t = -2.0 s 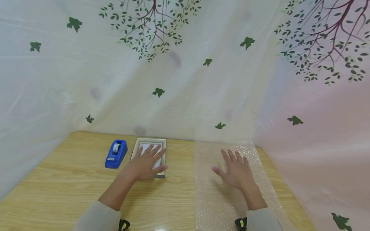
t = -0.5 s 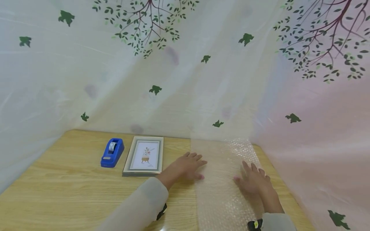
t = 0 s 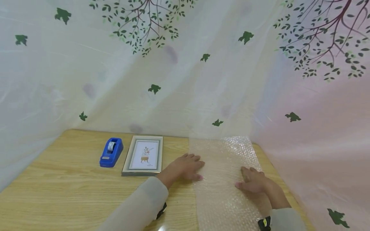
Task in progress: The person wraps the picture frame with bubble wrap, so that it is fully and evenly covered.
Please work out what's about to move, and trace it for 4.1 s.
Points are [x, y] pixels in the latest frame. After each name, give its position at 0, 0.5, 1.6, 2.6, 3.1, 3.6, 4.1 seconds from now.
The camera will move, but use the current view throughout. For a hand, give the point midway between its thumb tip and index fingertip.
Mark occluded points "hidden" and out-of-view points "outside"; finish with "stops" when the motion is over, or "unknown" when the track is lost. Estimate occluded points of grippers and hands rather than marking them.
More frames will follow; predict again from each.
clear bubble wrap sheet: [228, 180] [228, 180] [220, 178] [207, 175] [207, 175] [209, 175] [210, 177]
left hand: [204, 170] [202, 171] [194, 170] [181, 166] [182, 169] [185, 173] [186, 177]
right hand: [239, 175] [239, 176] [233, 178] [222, 180] [223, 179] [227, 179] [228, 179]

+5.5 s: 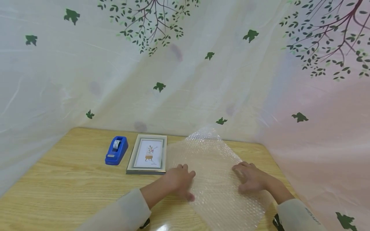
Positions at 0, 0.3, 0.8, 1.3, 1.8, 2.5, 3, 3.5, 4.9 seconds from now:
left hand: [193, 188] [194, 191] [192, 196] [191, 196] [191, 196] [168, 152] [143, 139] [138, 141] [142, 139]
right hand: [236, 179] [237, 180] [238, 184] stops

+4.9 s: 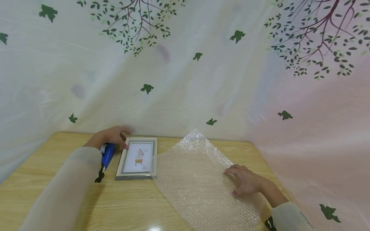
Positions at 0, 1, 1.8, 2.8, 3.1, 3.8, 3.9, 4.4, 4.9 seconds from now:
picture frame: [138, 158] [138, 158] [135, 156] [129, 140] [126, 135] [129, 130] [133, 130] [155, 136] [175, 148]
left hand: [130, 141] [131, 142] [131, 139] [123, 118] [117, 111] [116, 106] [120, 107] [142, 111] [164, 121]

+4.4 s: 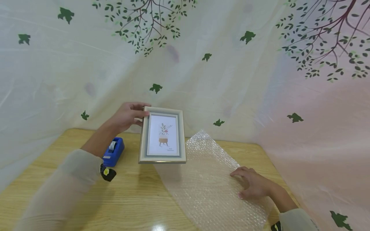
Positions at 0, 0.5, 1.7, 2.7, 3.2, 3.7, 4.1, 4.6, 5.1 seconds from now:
picture frame: [163, 135] [182, 147] [214, 172] [213, 176] [213, 179] [213, 181] stops
left hand: [151, 110] [172, 120] [202, 143] [202, 150] [202, 154] [203, 157] [202, 157] [200, 158] [199, 158]

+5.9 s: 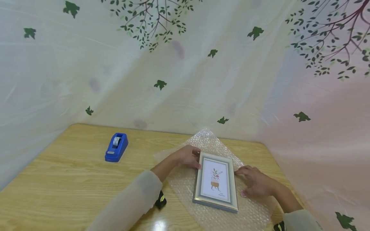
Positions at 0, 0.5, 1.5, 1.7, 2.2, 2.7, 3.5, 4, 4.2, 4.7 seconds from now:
right hand: [238, 183] [237, 184] [259, 181] [264, 183] [266, 179] [260, 169] [229, 163] [217, 168] stops

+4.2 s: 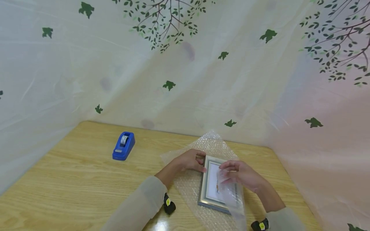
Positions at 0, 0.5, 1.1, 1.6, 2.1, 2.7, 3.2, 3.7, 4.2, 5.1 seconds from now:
left hand: [207, 163] [207, 164] [207, 163] [207, 163] [208, 164] [207, 164] [207, 165] [207, 158] [193, 150] [171, 151]
right hand: [223, 173] [221, 170] [219, 174] [215, 176] [216, 176] [230, 180] [228, 183] stops

